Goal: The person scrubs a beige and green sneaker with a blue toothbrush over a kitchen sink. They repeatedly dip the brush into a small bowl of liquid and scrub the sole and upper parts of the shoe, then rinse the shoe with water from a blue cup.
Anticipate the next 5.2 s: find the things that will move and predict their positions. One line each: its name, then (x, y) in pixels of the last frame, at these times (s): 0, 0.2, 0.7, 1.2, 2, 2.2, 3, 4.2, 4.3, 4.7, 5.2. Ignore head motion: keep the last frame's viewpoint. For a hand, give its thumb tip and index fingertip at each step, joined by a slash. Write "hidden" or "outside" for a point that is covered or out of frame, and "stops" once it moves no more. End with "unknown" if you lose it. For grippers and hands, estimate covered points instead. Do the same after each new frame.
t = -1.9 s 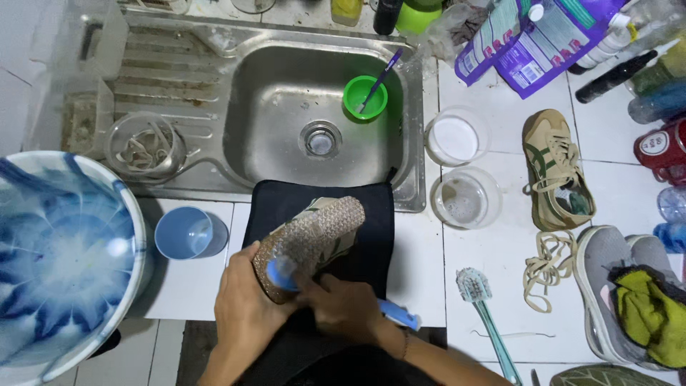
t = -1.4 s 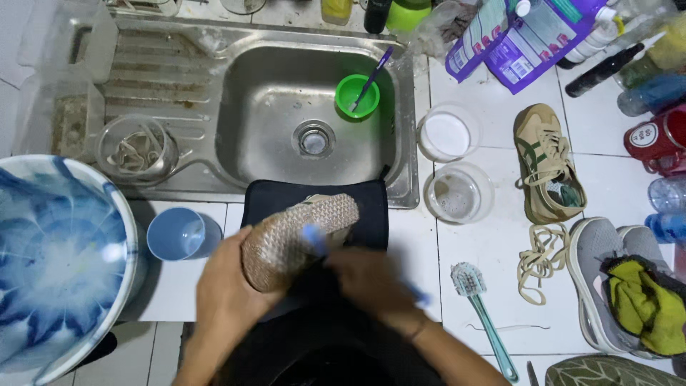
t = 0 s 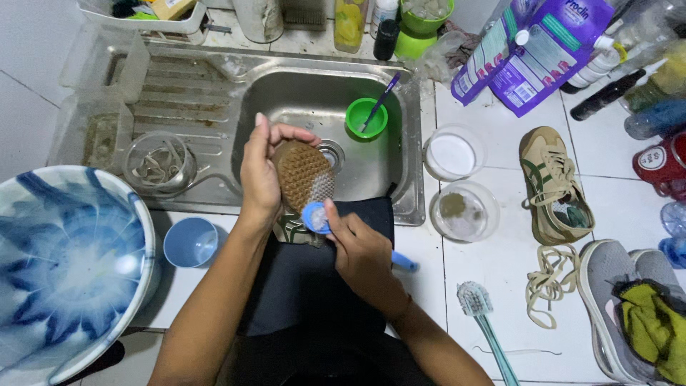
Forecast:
beige and green sneaker with brown sole: (303, 189) (296, 185) (305, 179) (297, 184) (301, 182) (297, 193) (289, 200) (290, 206) (296, 206) (290, 208) (290, 201)
blue scrubbing brush: (359, 239) (346, 219) (332, 233) (349, 218) (335, 226) (344, 195) (340, 201) (345, 223) (328, 236) (344, 230) (327, 258)
left hand: (258, 117)/(311, 135) (240, 115)/(301, 130) (254, 105)/(307, 132) (238, 124)/(297, 134) (227, 132)/(297, 138) (241, 137)/(300, 144) (234, 142)/(284, 156) (229, 159)/(278, 170) (240, 158)/(289, 171) (238, 161)/(284, 175) (220, 153)/(265, 160)
right hand: (330, 234)/(325, 201) (314, 208)/(308, 175) (308, 231)/(295, 209) (309, 207)/(307, 177) (303, 213)/(302, 199) (311, 178)/(302, 141) (320, 181)/(306, 182) (323, 203)/(328, 185) (300, 224)/(307, 215) (315, 216)/(318, 205) (303, 252)/(294, 234)

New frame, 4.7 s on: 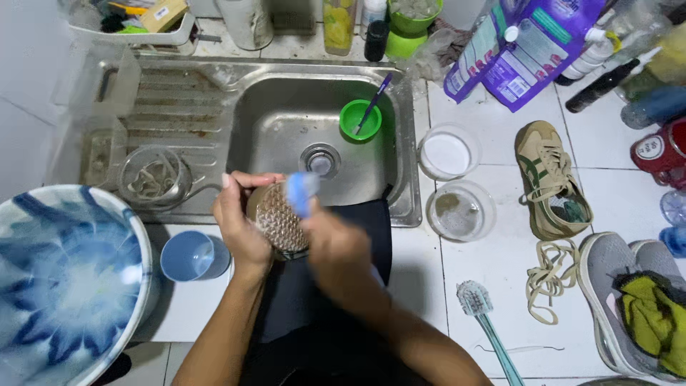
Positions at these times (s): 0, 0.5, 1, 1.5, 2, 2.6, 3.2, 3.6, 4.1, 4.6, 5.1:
beige and green sneaker with brown sole: (280, 219) (280, 211) (270, 219) (272, 226) (272, 229) (269, 233) (272, 234) (251, 275) (317, 254) (305, 264) (307, 265)
blue scrubbing brush: (337, 237) (322, 265) (350, 256) (352, 264) (343, 279) (361, 281) (384, 301) (398, 270) (406, 244) (404, 222) (391, 231)
left hand: (225, 175)/(273, 186) (207, 167)/(254, 172) (188, 188)/(229, 189) (186, 208)/(227, 209) (194, 218)/(227, 213) (186, 219)/(221, 220) (278, 252)/(251, 206) (246, 312)/(262, 242) (321, 295)/(303, 239) (299, 329)/(266, 268) (307, 326)/(271, 265)
right hand: (307, 224)/(309, 213) (298, 260)/(288, 242) (333, 240)/(332, 224) (332, 248)/(334, 234) (320, 265)/(314, 255) (337, 263)/(337, 252) (356, 284)/(343, 270) (355, 250)/(356, 239) (348, 231)/(349, 205) (340, 214)/(345, 205) (329, 239)/(354, 241)

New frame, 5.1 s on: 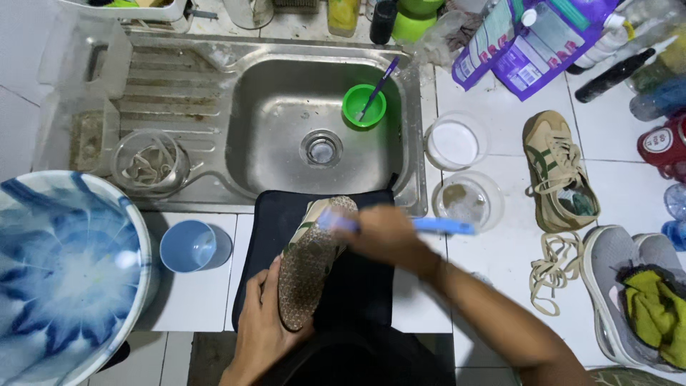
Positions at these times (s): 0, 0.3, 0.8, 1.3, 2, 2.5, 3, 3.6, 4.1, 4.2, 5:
beige and green sneaker with brown sole: (312, 257) (313, 257) (314, 258) (313, 257) (312, 257) (312, 255) (309, 253) (294, 252) (297, 256) (295, 256) (300, 251)
blue scrubbing brush: (398, 223) (403, 218) (387, 243) (407, 229) (396, 253) (430, 215) (409, 246) (408, 268) (388, 298) (401, 296) (384, 298)
left hand: (312, 319)/(275, 258) (313, 321)/(277, 257) (312, 321)/(278, 259) (314, 322)/(278, 258) (318, 317)/(274, 257) (313, 316)/(274, 259) (305, 316)/(273, 249) (268, 316)/(259, 242) (271, 319)/(261, 244) (269, 320)/(260, 247) (273, 314)/(267, 240)
right hand: (335, 231)/(359, 233) (333, 218)/(366, 236) (322, 252)/(321, 229) (343, 220)/(373, 238) (333, 255)/(334, 226) (377, 192)/(371, 190) (366, 225)/(366, 198) (364, 239)/(370, 217) (353, 262)/(365, 242) (359, 265)/(370, 241) (341, 262)/(340, 246)

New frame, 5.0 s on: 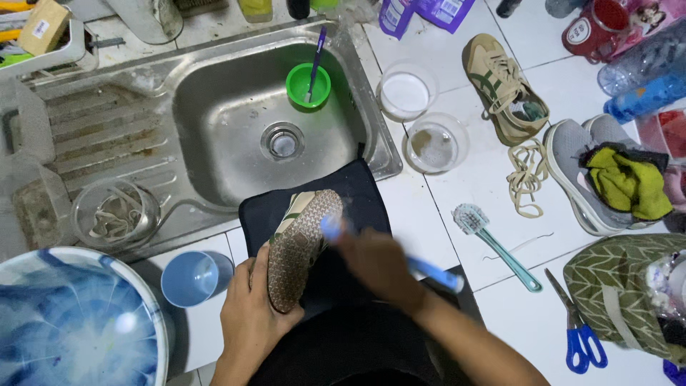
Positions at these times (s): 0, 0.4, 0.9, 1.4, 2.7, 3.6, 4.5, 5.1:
blue scrubbing brush: (392, 256) (382, 258) (389, 216) (389, 204) (373, 207) (361, 258) (351, 239) (371, 223)
right hand: (341, 240)/(335, 226) (332, 253)/(323, 244) (340, 205)/(340, 186) (339, 203)/(336, 184) (325, 206)/(326, 185) (307, 256)/(309, 230) (315, 227)/(326, 228) (338, 204)/(333, 184)

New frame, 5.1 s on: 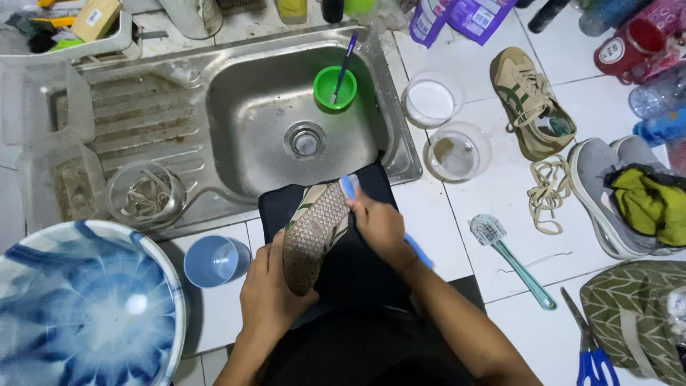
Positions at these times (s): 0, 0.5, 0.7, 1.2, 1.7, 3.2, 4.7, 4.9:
beige and green sneaker with brown sole: (315, 231) (310, 241) (304, 248) (310, 238) (306, 249) (308, 243) (348, 213) (355, 216)
blue scrubbing brush: (386, 225) (382, 234) (380, 234) (349, 281) (366, 240) (383, 216) (500, 170) (500, 182)
left hand: (311, 294)/(281, 231) (313, 306)/(269, 236) (299, 306)/(263, 260) (309, 306)/(269, 259) (306, 304)/(268, 260) (307, 304)/(266, 256) (337, 197)/(328, 157) (347, 196)/(350, 173)
right hand: (355, 203)/(352, 184) (346, 215)/(351, 200) (347, 214)/(344, 208) (307, 288)/(297, 285) (325, 233)/(338, 231) (352, 193)/(352, 184) (476, 144)/(471, 126) (475, 158)/(477, 136)

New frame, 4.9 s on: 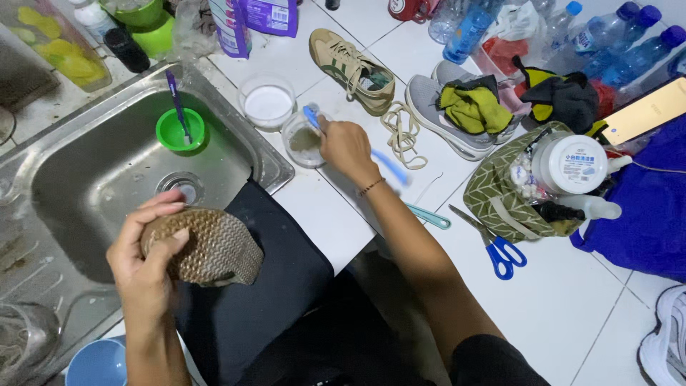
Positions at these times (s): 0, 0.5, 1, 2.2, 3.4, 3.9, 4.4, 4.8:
beige and green sneaker with brown sole: (205, 248) (190, 240) (189, 231) (170, 258) (173, 260) (160, 254) (160, 254) (159, 270)
blue scrubbing brush: (356, 146) (271, 223) (222, 243) (265, 249) (247, 210) (231, 257) (249, 260) (266, 256)
left hand: (184, 235)/(177, 211) (116, 205)/(178, 187) (87, 223)/(168, 193) (71, 249)/(155, 218) (63, 275)/(152, 222) (33, 302)/(134, 226) (30, 285)/(128, 225) (54, 287)/(107, 249)
right hand: (326, 136)/(318, 117) (246, 229)/(236, 227) (190, 246)/(160, 226) (235, 253)/(228, 248) (220, 224)/(235, 232) (201, 280)/(180, 269) (222, 277)/(192, 257) (244, 254)/(242, 231)

